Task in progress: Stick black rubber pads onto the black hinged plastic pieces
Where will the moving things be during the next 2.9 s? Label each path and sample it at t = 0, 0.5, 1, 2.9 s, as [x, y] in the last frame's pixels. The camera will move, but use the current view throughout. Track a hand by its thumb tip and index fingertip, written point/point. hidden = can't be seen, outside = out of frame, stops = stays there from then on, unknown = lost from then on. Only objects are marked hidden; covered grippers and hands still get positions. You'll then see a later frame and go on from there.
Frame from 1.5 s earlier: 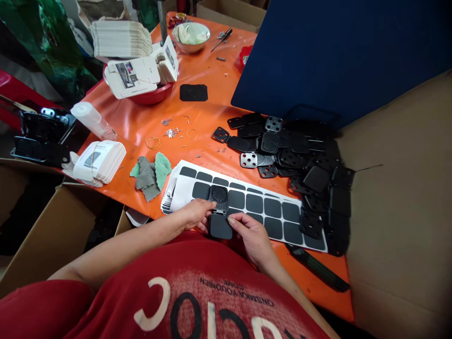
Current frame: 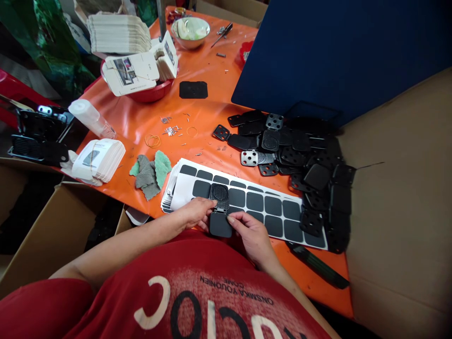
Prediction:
left hand: [215, 203]/[218, 211] [216, 203]/[217, 211] [217, 203]/[218, 211] [96, 225]/[80, 231]
right hand: [228, 216]/[228, 220] [228, 217]/[228, 219] [227, 216]/[227, 220] [247, 155]/[261, 141]

